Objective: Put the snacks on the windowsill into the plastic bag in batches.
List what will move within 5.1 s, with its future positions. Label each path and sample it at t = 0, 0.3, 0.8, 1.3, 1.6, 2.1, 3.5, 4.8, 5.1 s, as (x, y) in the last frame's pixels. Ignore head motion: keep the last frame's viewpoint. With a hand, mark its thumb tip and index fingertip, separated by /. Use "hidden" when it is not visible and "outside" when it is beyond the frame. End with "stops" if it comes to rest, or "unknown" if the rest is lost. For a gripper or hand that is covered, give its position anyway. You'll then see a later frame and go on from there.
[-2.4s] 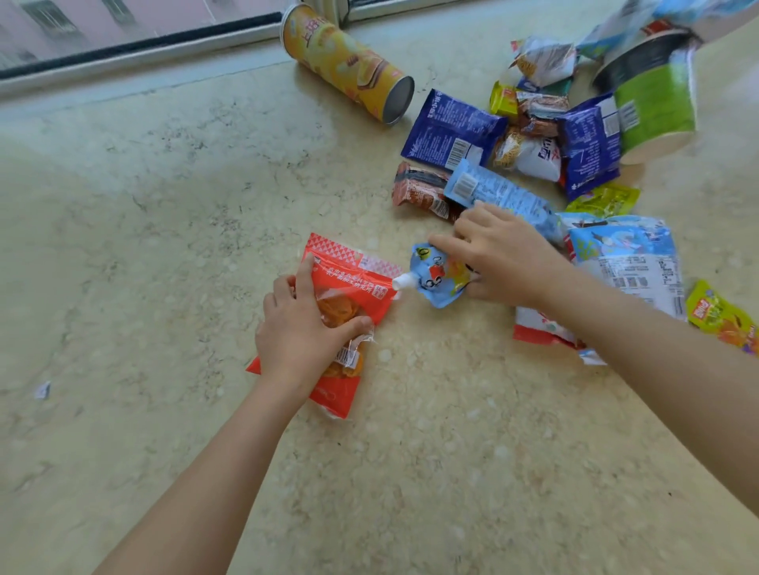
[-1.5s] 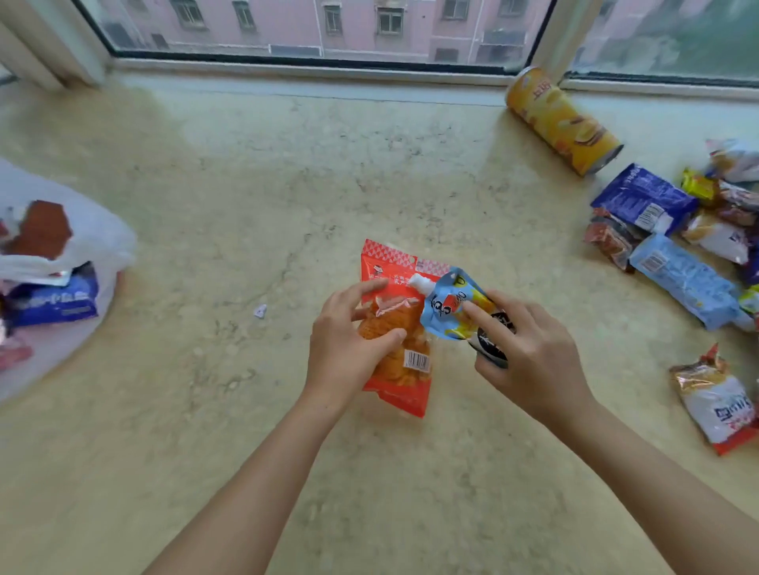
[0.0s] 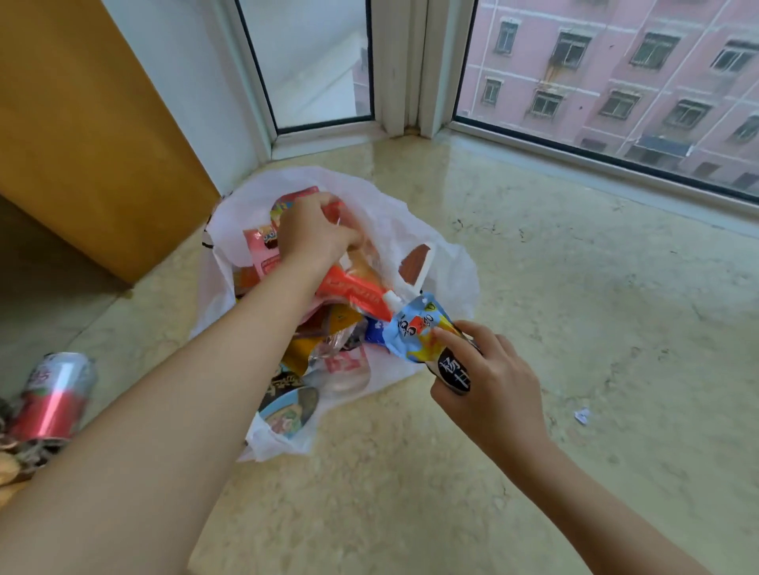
red snack packet with clear window: (356, 263) (340, 210) (321, 191) stops
blue and yellow spouted pouch: (429, 338) (396, 316) (380, 303) (388, 272) (376, 279) (381, 292) stops
white plastic shopping bag: (332, 302) (332, 302) (332, 302) (332, 302) (332, 302) (332, 302) (335, 274) (332, 282) (359, 255)
left hand: (364, 239)/(349, 205) (343, 188)/(320, 131) (338, 269)/(340, 223) (351, 318)/(349, 273) (350, 315)/(350, 264) (345, 333)/(357, 284) (371, 366)/(373, 329) (177, 438)/(211, 418) (182, 294)/(218, 314)
right hand: (446, 381)/(438, 335) (400, 347)/(394, 307) (365, 318)/(365, 291) (370, 274)/(381, 257) (364, 274)/(369, 260) (413, 251)/(402, 220) (596, 301)/(547, 283) (538, 348)/(477, 291) (633, 269)/(573, 191)

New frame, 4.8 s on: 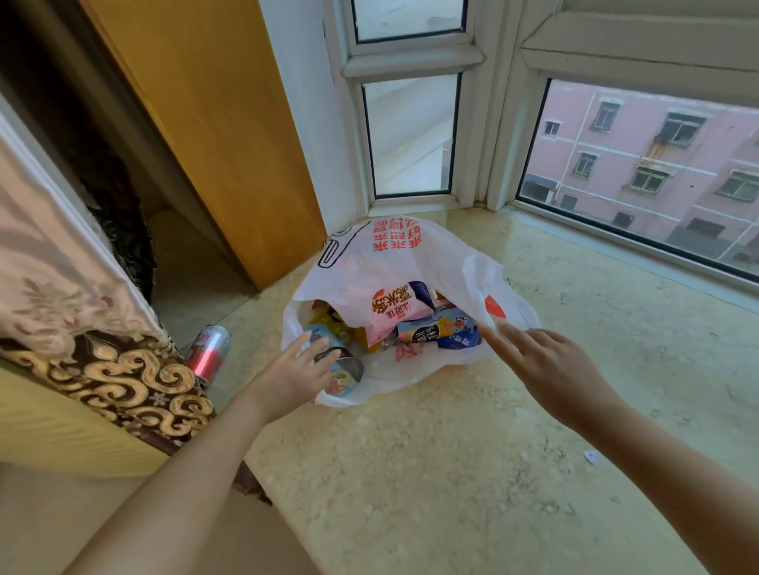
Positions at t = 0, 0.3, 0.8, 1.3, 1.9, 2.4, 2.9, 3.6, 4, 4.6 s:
white plastic shopping bag: (397, 308) (424, 278) (547, 333) (536, 368) outside outside outside (694, 474) (616, 441) (573, 443)
left hand: (284, 386)/(305, 379) (320, 289)/(334, 303) (409, 226)/(392, 209) (394, 261)/(420, 276) (602, 55)/(624, 55) (659, 259)/(631, 261) outside (625, 538)/(673, 458) (415, 378)/(499, 362) (577, 486)/(621, 448)
right hand: (539, 372)/(492, 319) (594, 316)/(549, 261) (746, 243)/(714, 201) outside/(692, 274) outside outside unknown

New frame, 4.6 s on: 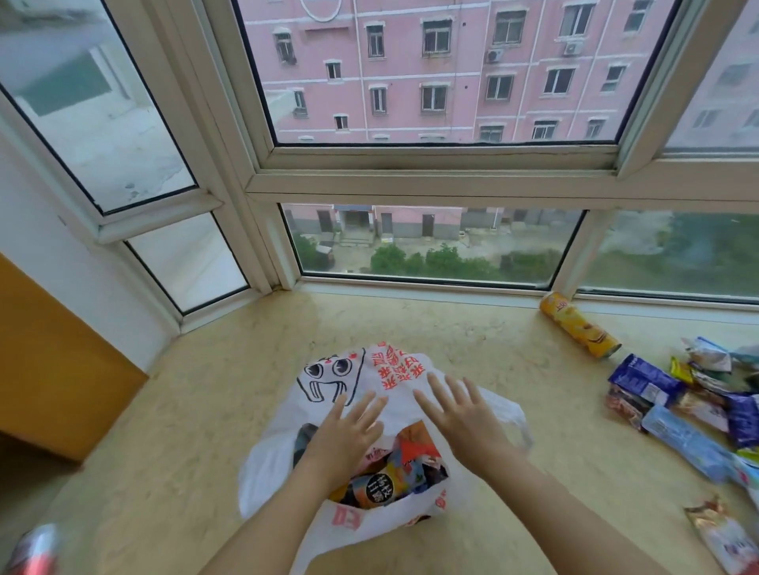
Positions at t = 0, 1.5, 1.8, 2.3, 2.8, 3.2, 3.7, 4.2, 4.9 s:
white plastic shopping bag: (374, 445) (378, 432) (351, 415) stops
small white snack packet with red edge: (723, 536) (723, 536) (723, 536) (723, 536) (723, 536) (723, 536) (723, 536) (712, 530) (664, 498)
large blue and white snack bag: (748, 480) (748, 480) (748, 480) (748, 480) (748, 480) (748, 480) (748, 480) outside (744, 539)
left hand: (344, 483)/(361, 446) (385, 417)/(381, 397) (454, 422)/(455, 367) (599, 467)/(600, 404) outside outside outside/(737, 496) (699, 552)/(686, 504) (679, 516)/(644, 486)
right hand: (472, 458)/(437, 403) (443, 461)/(441, 406) (500, 454)/(511, 401) (694, 521)/(719, 467) outside outside outside outside outside

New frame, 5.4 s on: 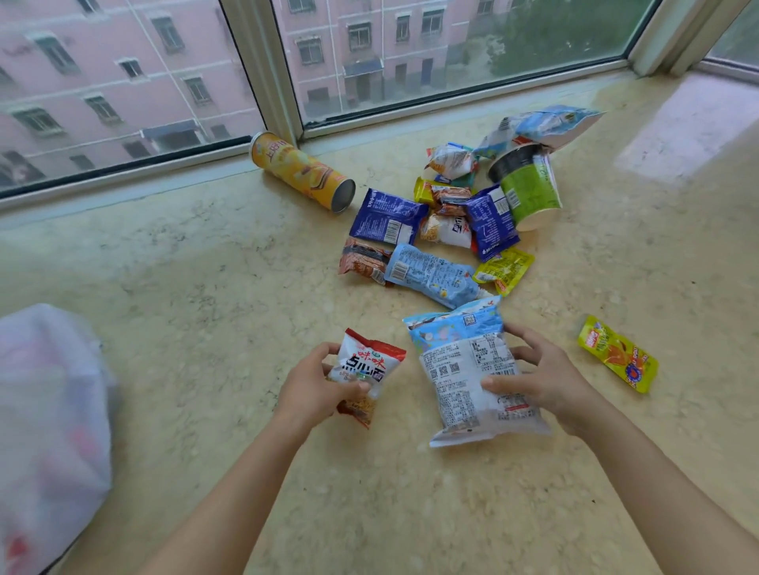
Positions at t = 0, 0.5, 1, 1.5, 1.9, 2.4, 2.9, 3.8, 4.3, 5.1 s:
small white snack packet with red edge: (363, 373) (214, 388) outside outside outside outside stops
large blue and white snack bag: (473, 372) (330, 350) (77, 444) outside outside outside outside outside stops
small brown snack packet: (365, 261) (365, 261) (365, 261) (365, 261) (365, 261) (365, 261) (365, 261) (365, 261) (378, 264) (324, 300)
light blue spouted pouch: (433, 276) (433, 276) (433, 276) (433, 276) (433, 276) (433, 276) (433, 276) (433, 276) (417, 273) (396, 309)
left hand: (369, 387)/(351, 356) (204, 409)/(173, 373) outside outside outside outside outside (346, 333)/(337, 282) (369, 282)/(385, 243) (329, 324)/(324, 286)
right hand: (483, 389)/(493, 324) (324, 376)/(350, 286) outside/(73, 357) outside unknown

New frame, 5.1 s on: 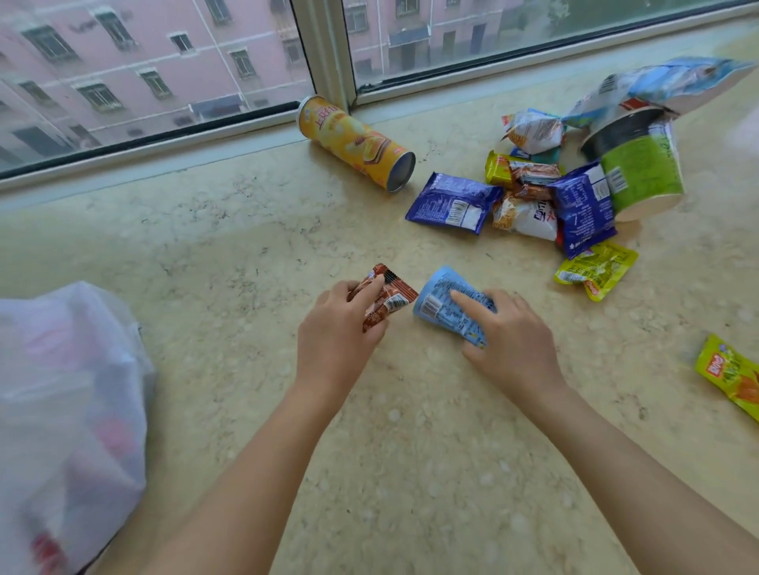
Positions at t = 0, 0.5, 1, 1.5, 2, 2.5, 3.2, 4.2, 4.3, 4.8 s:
small brown snack packet: (379, 296) (186, 391) outside outside outside outside stops
light blue spouted pouch: (455, 307) (341, 345) (11, 492) outside (57, 355) stops
small brown snack packet: (535, 179) (535, 179) (535, 179) (535, 179) (535, 179) (535, 179) (535, 179) (533, 192) (532, 194) (513, 203)
dark blue snack packet: (584, 209) (584, 209) (584, 209) (584, 209) (584, 209) (584, 209) (584, 209) (564, 201) (561, 203) (541, 230)
left hand: (382, 324)/(379, 279) (188, 431)/(170, 368) outside outside outside (50, 450)/(59, 393) (417, 337)/(410, 284) (540, 207)/(563, 150) (543, 205)/(561, 153) (519, 210)/(531, 174)
right hand: (470, 354)/(457, 300) (327, 417)/(293, 342) outside outside outside (159, 449)/(173, 386) (490, 358)/(492, 314) (559, 218)/(589, 164) (557, 216)/(583, 167) (545, 246)/(557, 187)

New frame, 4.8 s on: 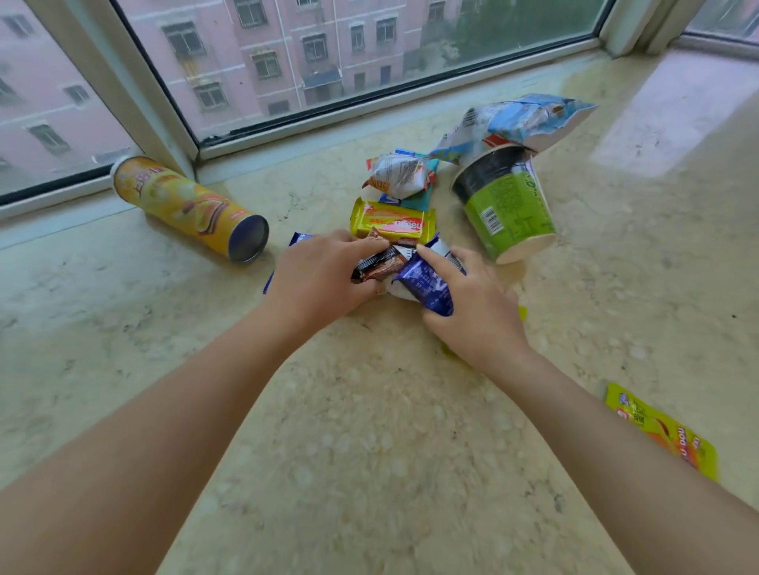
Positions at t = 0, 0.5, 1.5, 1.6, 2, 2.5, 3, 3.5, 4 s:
small brown snack packet: (379, 263) (222, 354) hidden hidden outside hidden hidden hidden hidden
dark blue snack packet: (429, 279) (360, 320) outside outside outside outside outside hidden hidden
left hand: (382, 273)/(390, 229) (225, 380)/(222, 330) unknown
right hand: (423, 308)/(423, 240) (311, 371)/(319, 303) unknown

